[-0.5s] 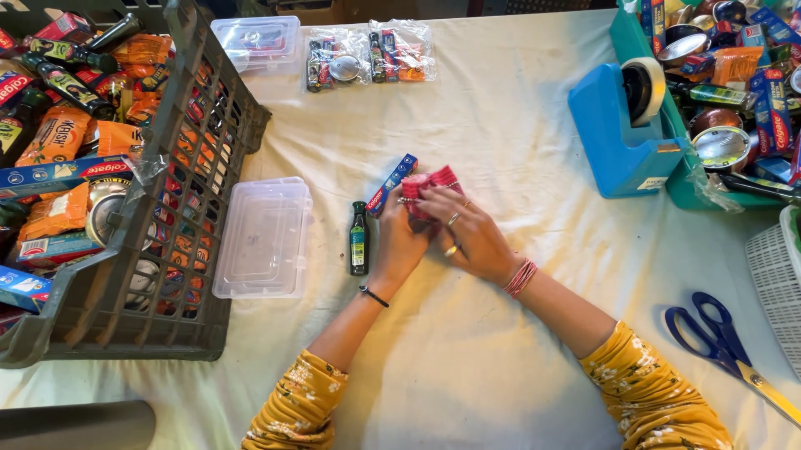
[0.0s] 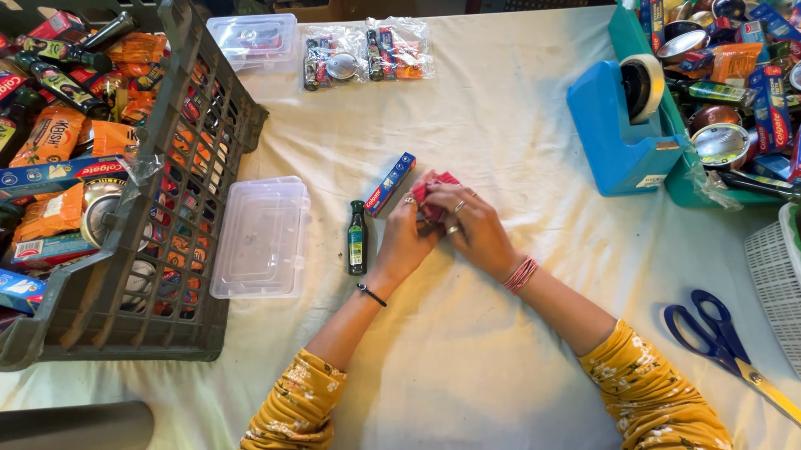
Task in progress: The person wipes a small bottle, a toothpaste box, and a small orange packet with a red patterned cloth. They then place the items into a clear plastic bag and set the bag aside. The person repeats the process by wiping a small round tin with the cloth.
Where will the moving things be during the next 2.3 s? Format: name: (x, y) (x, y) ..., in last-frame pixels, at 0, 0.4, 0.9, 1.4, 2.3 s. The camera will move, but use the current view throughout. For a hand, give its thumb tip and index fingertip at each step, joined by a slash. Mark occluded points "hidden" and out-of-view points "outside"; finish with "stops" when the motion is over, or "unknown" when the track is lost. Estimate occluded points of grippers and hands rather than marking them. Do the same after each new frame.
red patterned cloth: (434, 191) (426, 194) (430, 190) (425, 184) (454, 191)
small round copper-colored tin: (425, 222) (418, 219) (419, 217) (418, 220) (435, 207)
left hand: (441, 225)/(430, 192) (433, 221)/(431, 196) (438, 219)/(434, 209) (431, 219)/(427, 211) (450, 220)/(429, 179)
right hand: (453, 216)/(430, 197) (451, 212)/(430, 196) (441, 206)/(431, 178) (436, 216)/(424, 192) (458, 194)/(453, 181)

